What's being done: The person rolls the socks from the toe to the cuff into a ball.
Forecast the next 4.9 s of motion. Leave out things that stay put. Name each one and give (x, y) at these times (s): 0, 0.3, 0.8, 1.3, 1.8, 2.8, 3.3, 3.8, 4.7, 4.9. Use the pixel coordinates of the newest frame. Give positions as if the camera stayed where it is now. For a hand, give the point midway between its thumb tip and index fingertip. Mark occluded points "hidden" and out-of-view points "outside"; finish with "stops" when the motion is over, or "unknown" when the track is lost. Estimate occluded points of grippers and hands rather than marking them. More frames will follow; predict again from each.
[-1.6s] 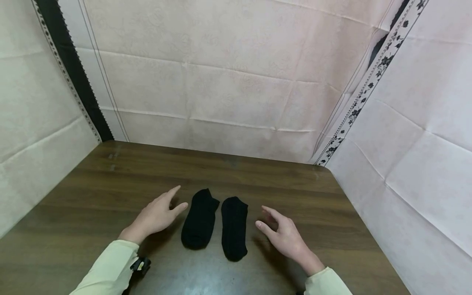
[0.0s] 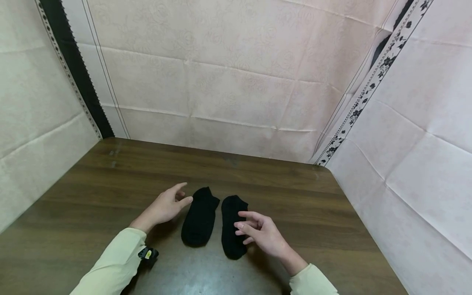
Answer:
left hand: (188, 190) (189, 190) (191, 190) (193, 189) (194, 188) (196, 189) (197, 190) (198, 192) stops
right hand: (237, 219) (234, 221) (228, 223) (222, 224) (217, 225) (205, 229) (203, 232) (204, 238) stops

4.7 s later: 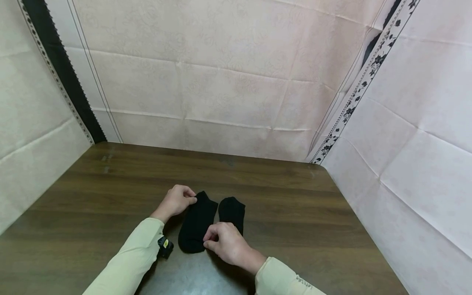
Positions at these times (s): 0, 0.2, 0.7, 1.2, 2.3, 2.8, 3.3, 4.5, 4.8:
black ankle sock: (197, 222) (197, 222) (198, 221) (200, 218) (202, 211) (202, 210) (203, 210) (210, 213) (215, 214)
left hand: (194, 199) (194, 199) (195, 196) (196, 190) (199, 181) (199, 179) (199, 179) (203, 182) (207, 183)
right hand: (202, 245) (203, 245) (204, 239) (204, 236) (208, 224) (208, 227) (209, 226) (217, 227) (223, 228)

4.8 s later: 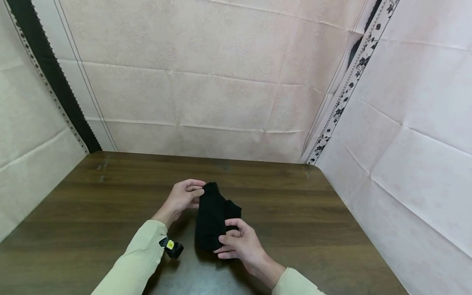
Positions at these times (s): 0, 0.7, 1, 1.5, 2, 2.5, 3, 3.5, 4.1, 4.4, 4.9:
black ankle sock: (210, 217) (221, 220) (225, 221) (230, 221) (231, 222) (230, 225) stops
black ankle sock: (233, 211) hidden hidden hidden hidden hidden hidden hidden hidden hidden (230, 257)
left hand: (202, 187) (213, 192) (217, 193) (222, 196) (222, 199) (220, 203) (220, 204) (215, 205) (222, 234) (227, 249) (225, 258)
right hand: (219, 231) (230, 233) (235, 233) (241, 232) (242, 234) (241, 238) (240, 241) (240, 245) (248, 250) (236, 254) (231, 258)

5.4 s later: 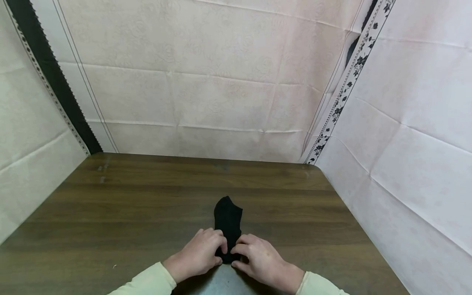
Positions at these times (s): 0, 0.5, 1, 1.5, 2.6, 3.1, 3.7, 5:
black ankle sock: (228, 258) (229, 256) (228, 254) (228, 253) (228, 247) (226, 256) stops
left hand: (223, 260) (224, 257) (222, 254) (225, 258) (225, 252) (223, 251) (223, 250) (225, 256)

